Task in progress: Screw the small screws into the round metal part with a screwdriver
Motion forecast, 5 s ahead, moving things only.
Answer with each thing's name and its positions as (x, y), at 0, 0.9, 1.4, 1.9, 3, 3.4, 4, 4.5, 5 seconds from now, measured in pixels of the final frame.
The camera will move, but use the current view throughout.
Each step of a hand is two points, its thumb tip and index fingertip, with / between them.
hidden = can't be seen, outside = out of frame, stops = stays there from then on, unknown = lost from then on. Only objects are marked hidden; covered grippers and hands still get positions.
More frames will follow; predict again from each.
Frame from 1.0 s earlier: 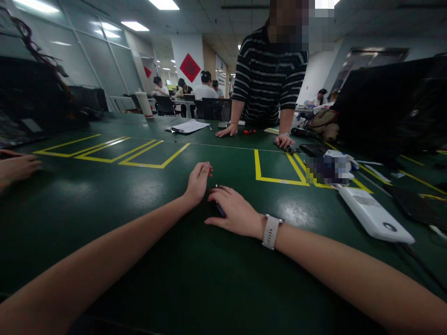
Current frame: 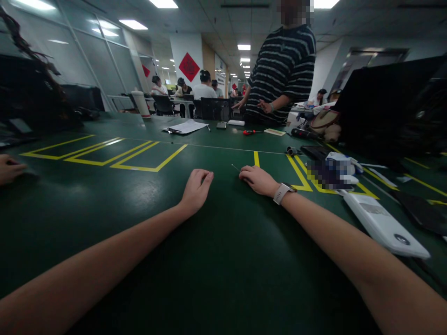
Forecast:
purple-handled screwdriver: (239, 171) hidden hidden hidden (263, 224) (254, 239) (251, 237) (259, 222) (255, 229)
round metal cylindrical part: (291, 152) (288, 147) (286, 146) (290, 145) (212, 223) (215, 224) (213, 233) (221, 223) (222, 228)
left hand: (211, 173)/(213, 179) (217, 173)/(219, 180) (217, 173)/(219, 179) (222, 180)/(222, 182) (230, 232)/(225, 227) (232, 231)/(223, 231) (228, 232)/(222, 232) (232, 225)/(226, 223) (224, 226)/(224, 228)
right hand: (245, 179)/(240, 181) (289, 144)/(293, 141) (288, 146)/(292, 144) (292, 140)/(296, 138) (257, 206)/(250, 232) (237, 230)/(233, 244) (241, 228)/(231, 238) (252, 212)/(243, 220) (248, 219)/(242, 234)

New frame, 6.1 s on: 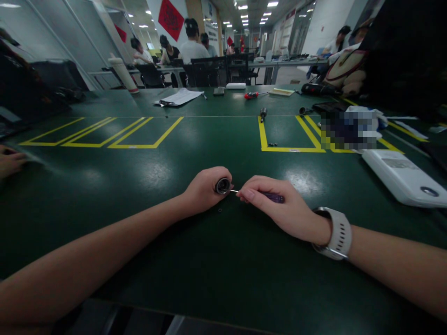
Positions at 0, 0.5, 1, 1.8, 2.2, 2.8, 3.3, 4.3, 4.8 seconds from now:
purple-handled screwdriver: (260, 195) (263, 194) (262, 192) (263, 184) (267, 185) (263, 193) (264, 193) (261, 193) (265, 185)
right hand: (246, 194)/(239, 202) (249, 188)/(243, 201) (250, 186)/(243, 198) (254, 174)/(246, 189) (257, 173)/(253, 190) (249, 184)/(249, 202) (252, 185)/(251, 202) (249, 185)/(244, 199) (255, 175)/(248, 190)

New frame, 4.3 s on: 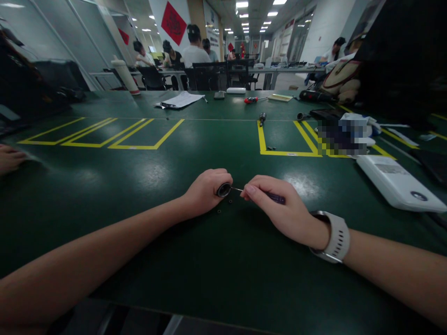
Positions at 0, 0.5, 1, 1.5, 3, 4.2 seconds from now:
round metal cylindrical part: (224, 190) (224, 191) (225, 195) (225, 194) (224, 195) (211, 167)
left hand: (226, 189)/(227, 193) (226, 191)/(227, 194) (224, 191)/(225, 195) (225, 191)/(225, 195) (223, 189)/(224, 194) (213, 169)/(219, 160)
right hand: (248, 187)/(242, 200) (254, 178)/(247, 192) (252, 177)/(246, 193) (246, 192)/(242, 205) (255, 181)/(249, 198) (248, 181)/(256, 201)

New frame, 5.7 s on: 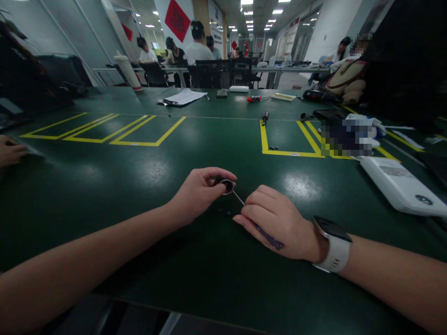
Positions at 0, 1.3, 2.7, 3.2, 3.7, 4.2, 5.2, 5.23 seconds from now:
purple-handled screwdriver: (258, 226) (272, 219) (258, 228) (259, 205) (266, 213) (261, 220) (258, 226) (258, 226)
round metal cylindrical part: (226, 186) (221, 166) (228, 188) (217, 166) (220, 166) (225, 177) (228, 188) (228, 188)
tiny dark ring fastener: (220, 210) (220, 210) (220, 210) (220, 210) (233, 217) hidden hidden hidden
tiny dark ring fastener: (228, 213) (240, 218) hidden hidden hidden hidden hidden hidden
left hand: (231, 186)/(237, 180) (222, 169)/(223, 158) (233, 187)/(239, 180) (223, 172)/(219, 159) (220, 168)/(222, 158) (229, 179)/(228, 168) (231, 185)/(238, 180) (231, 185)/(238, 180)
right hand: (238, 221)/(243, 223) (244, 211)/(255, 230) (240, 216)/(239, 217) (240, 203)/(235, 212) (241, 210)/(246, 228) (246, 213)/(240, 214) (241, 214)/(235, 214) (241, 214)/(236, 214)

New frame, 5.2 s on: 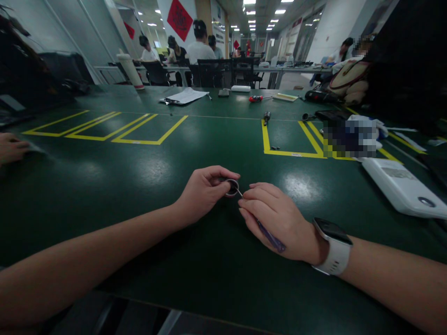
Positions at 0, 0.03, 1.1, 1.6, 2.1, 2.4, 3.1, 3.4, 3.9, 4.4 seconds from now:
purple-handled screwdriver: (261, 225) (261, 225) (264, 198) (263, 192) (262, 198) (258, 189) (259, 191) (262, 192) (266, 190) (264, 196)
round metal cylindrical part: (230, 187) (230, 187) (222, 183) (223, 190) (224, 190) (225, 189) (225, 192) (226, 192) (225, 191) (224, 188)
left hand: (234, 184)/(241, 179) (234, 184)/(241, 179) (232, 188)/(225, 185) (224, 188)/(227, 190) (222, 189)/(226, 190) (225, 189)/(227, 191) (224, 189)/(227, 192) (224, 190)/(227, 193) (224, 190)/(227, 192) (223, 188)/(227, 188)
right hand: (244, 213)/(238, 213) (244, 213)/(238, 213) (250, 201)/(247, 202) (253, 190)/(247, 197) (251, 195)/(244, 202) (256, 182)/(251, 190) (259, 182)/(256, 192) (264, 181)/(262, 193) (259, 182)/(255, 194) (254, 191)/(244, 199)

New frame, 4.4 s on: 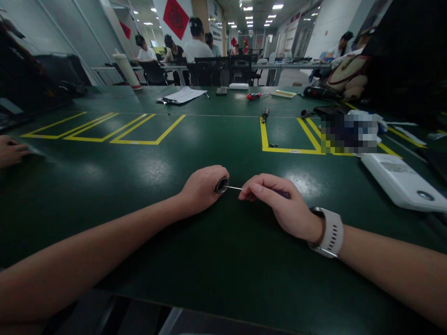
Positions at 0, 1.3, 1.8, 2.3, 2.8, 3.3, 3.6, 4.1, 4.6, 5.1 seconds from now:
purple-handled screwdriver: (260, 192) (257, 189) (259, 190) (262, 192) (263, 191) (259, 186) (259, 188) (273, 183) (276, 185) (274, 190)
round metal cylindrical part: (221, 185) (224, 191) (222, 187) (224, 191) (224, 191) (225, 191) (223, 189) (217, 171) stops
left hand: (221, 186)/(224, 185) (221, 188)/(224, 192) (222, 186)/(225, 187) (221, 187)/(225, 190) (222, 187)/(225, 190) (222, 187)/(225, 191) (222, 187)/(224, 189) (227, 176)/(222, 170) (230, 177)/(227, 162) (229, 179)/(231, 161)
right hand: (250, 187)/(240, 196) (254, 178)/(250, 191) (249, 185)/(242, 196) (250, 185)/(244, 199) (252, 182)/(245, 196) (254, 175)/(249, 188) (256, 177)/(254, 191) (265, 166)/(270, 186) (264, 167)/(272, 188) (256, 174)/(263, 198)

